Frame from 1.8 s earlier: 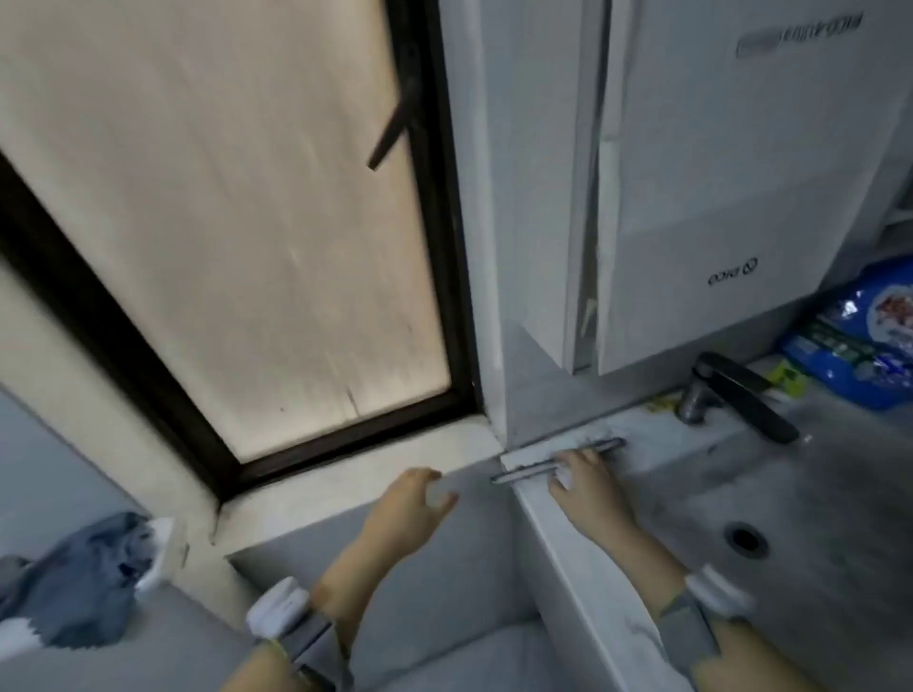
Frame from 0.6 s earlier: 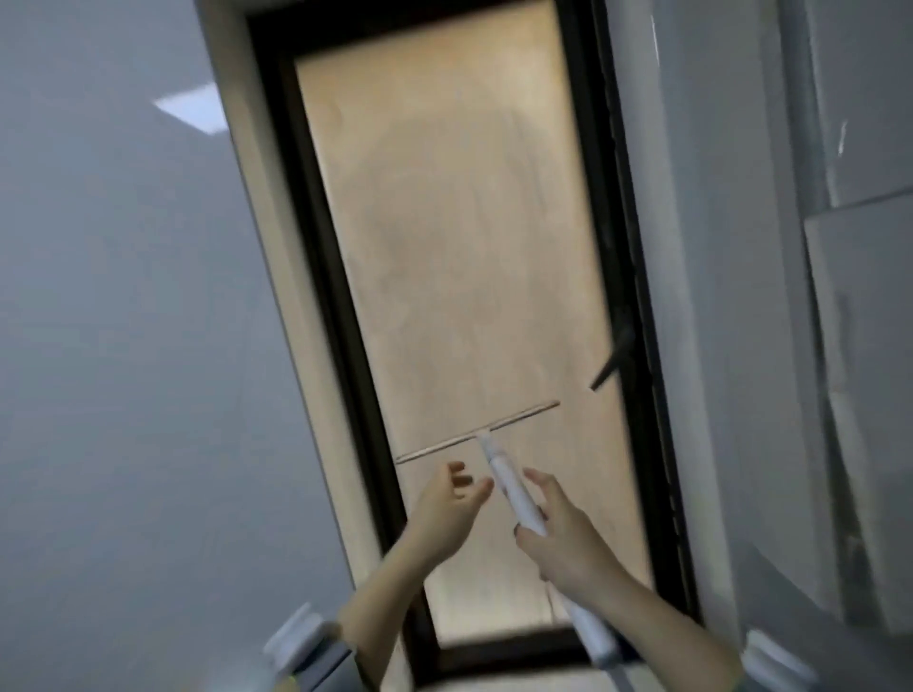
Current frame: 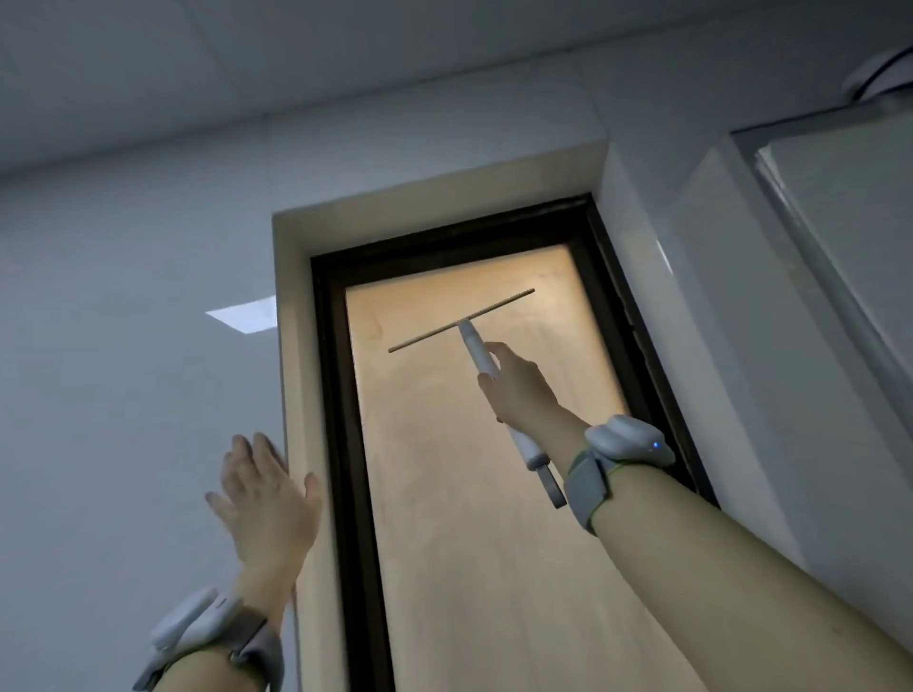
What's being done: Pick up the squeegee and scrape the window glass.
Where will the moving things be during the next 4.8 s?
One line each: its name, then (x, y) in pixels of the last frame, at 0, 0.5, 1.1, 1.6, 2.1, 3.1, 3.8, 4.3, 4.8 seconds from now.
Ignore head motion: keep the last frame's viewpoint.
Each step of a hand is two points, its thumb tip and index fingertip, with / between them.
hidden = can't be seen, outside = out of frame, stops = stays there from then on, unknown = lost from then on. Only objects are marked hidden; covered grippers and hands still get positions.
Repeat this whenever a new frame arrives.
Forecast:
white squeegee: (488, 368) (457, 370) (480, 449) (497, 459) (491, 354) (530, 429) (517, 465) (477, 486) (508, 580)
left hand: (308, 483)/(256, 444) (303, 485)/(260, 443) (300, 484)/(258, 443) (302, 485)/(260, 443) (299, 486)/(258, 445) (305, 488)/(261, 449) (295, 485)/(266, 467) (298, 486)/(265, 465) (297, 488)/(259, 460)
right hand: (487, 372)/(484, 348) (461, 382)/(455, 357) (482, 471)/(480, 440) (498, 473)/(495, 438) (503, 366)/(483, 335) (533, 443)/(529, 408) (520, 476)/(514, 441) (479, 510)/(478, 469) (512, 621)/(512, 567)

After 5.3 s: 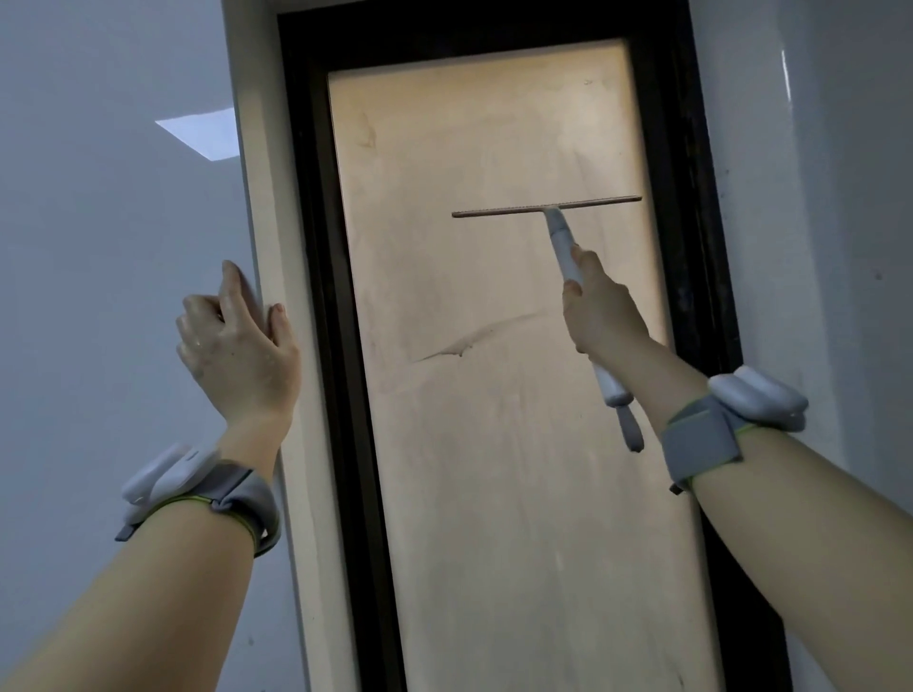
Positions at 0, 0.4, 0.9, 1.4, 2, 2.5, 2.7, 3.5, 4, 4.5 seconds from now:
white squeegee: (571, 268) (559, 373) (543, 366) (495, 368) (511, 470) (562, 300) (574, 291) (578, 439) (590, 468) (538, 368)
right hand: (571, 281)/(568, 251) (556, 407)/(564, 365) (545, 398)/(547, 353) (498, 406)/(503, 361) (512, 523)/(516, 468) (566, 316)/(563, 280) (576, 301)/(572, 268) (577, 476)/(582, 432) (590, 502)/(590, 454) (548, 414)/(547, 376)

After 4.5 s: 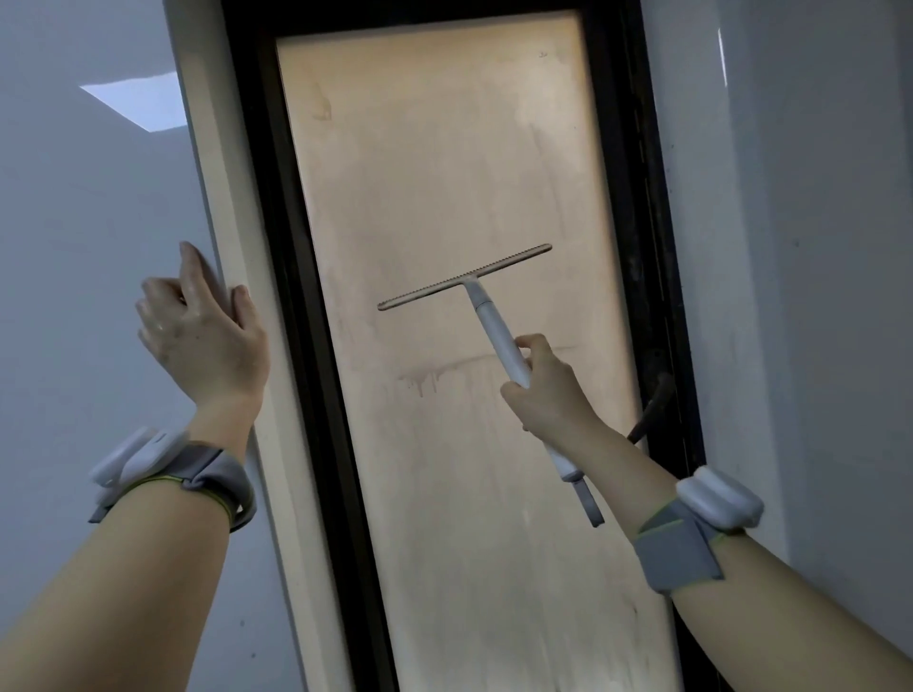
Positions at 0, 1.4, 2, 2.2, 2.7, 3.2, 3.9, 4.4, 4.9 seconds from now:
white squeegee: (502, 340) (530, 497) (556, 417) (557, 479) (534, 323) (540, 119) (539, 341) (530, 512) (511, 474)
left hand: (233, 287)/(179, 249) (234, 290)/(178, 246) (234, 288)/(179, 246) (233, 288)/(177, 245) (235, 285)/(179, 247) (235, 287)/(181, 249) (233, 286)/(177, 248) (258, 404)/(211, 366) (257, 409)/(218, 367)
right hand: (512, 382)/(510, 347) (540, 557)/(543, 496) (562, 473)/(566, 424) (561, 545)/(566, 492) (541, 376)/(540, 325) (552, 126)/(533, 106) (538, 400)/(545, 355) (537, 587)/(550, 531) (521, 541)/(526, 488)

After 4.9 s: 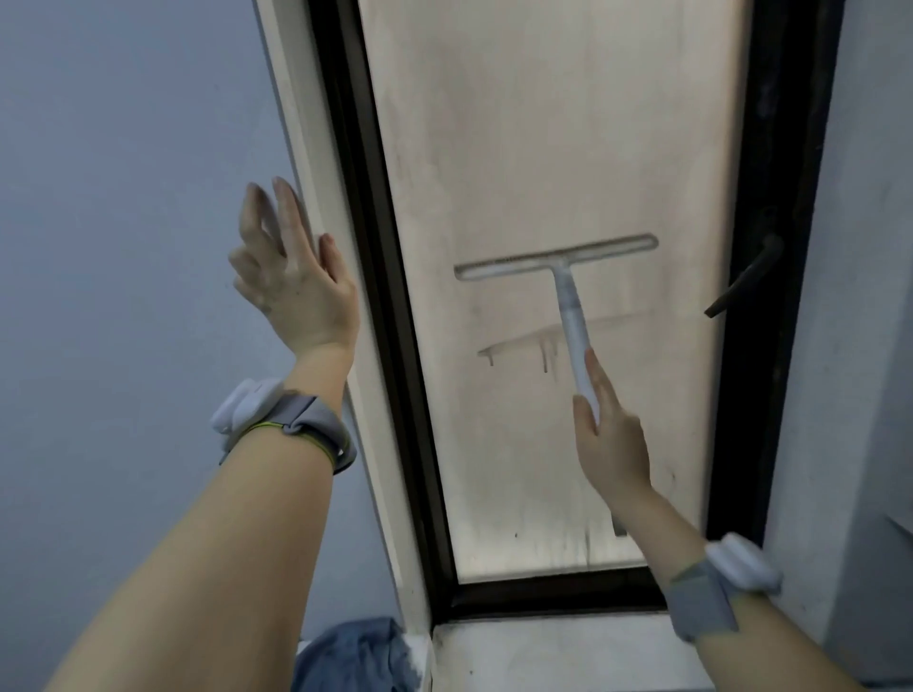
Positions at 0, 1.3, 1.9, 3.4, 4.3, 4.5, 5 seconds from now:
white squeegee: (576, 334) (630, 357) (630, 386) (555, 443) (606, 412) (603, 458) (609, 501)
right hand: (579, 398)/(591, 349) (634, 420)/(645, 374) (630, 455)/(643, 406) (565, 509)/(569, 459) (607, 482)/(617, 435) (605, 529)/(613, 483) (615, 575)/(624, 521)

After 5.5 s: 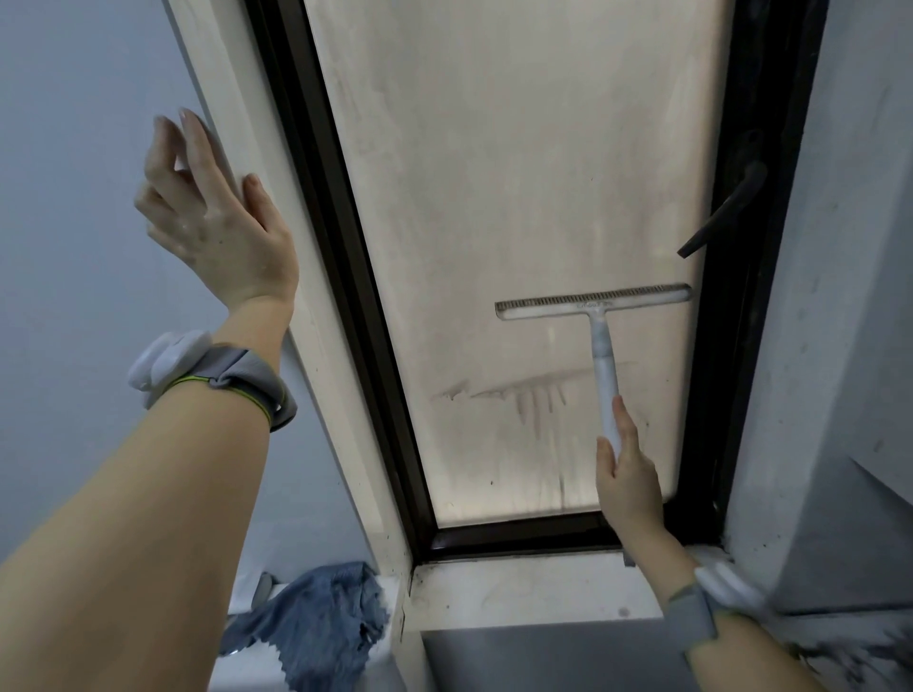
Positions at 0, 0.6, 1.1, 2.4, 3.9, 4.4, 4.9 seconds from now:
white squeegee: (605, 371) (596, 476) (533, 392) (575, 407) (517, 402) (526, 492) (541, 494)
left hand: (240, 182)/(175, 120) (240, 181)/(176, 121) (239, 180)/(175, 120) (241, 181)/(179, 121) (293, 285)/(223, 248) stops
right hand: (602, 441)/(615, 397) (598, 545)/(614, 500) (538, 461)/(551, 412) (572, 479)/(585, 432) (526, 468)/(533, 420) (532, 565)/(538, 517) (542, 567)/(556, 519)

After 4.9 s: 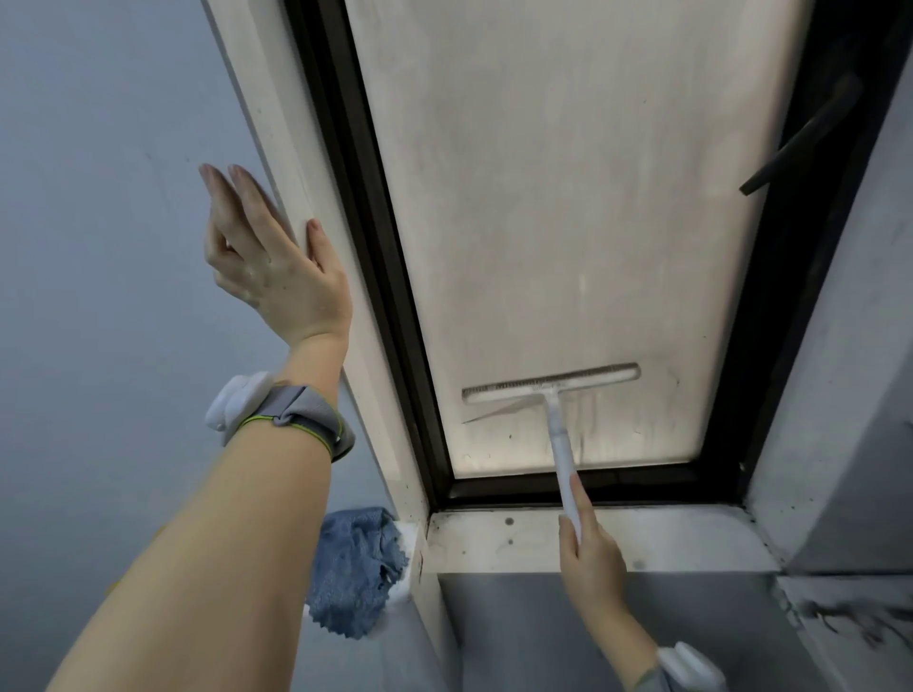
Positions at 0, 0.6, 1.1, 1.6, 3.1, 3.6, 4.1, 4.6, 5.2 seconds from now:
white squeegee: (562, 448) (584, 442) (576, 474) (570, 510) (644, 475) (643, 449) (631, 488) (627, 505) (628, 519)
right hand: (560, 518)/(577, 473) (587, 509)/(600, 468) (574, 542)/(590, 503) (575, 584)/(587, 541) (652, 539)/(659, 499) (643, 515)/(655, 477) (632, 559)/(646, 518) (635, 575)/(645, 536) (640, 585)/(648, 545)

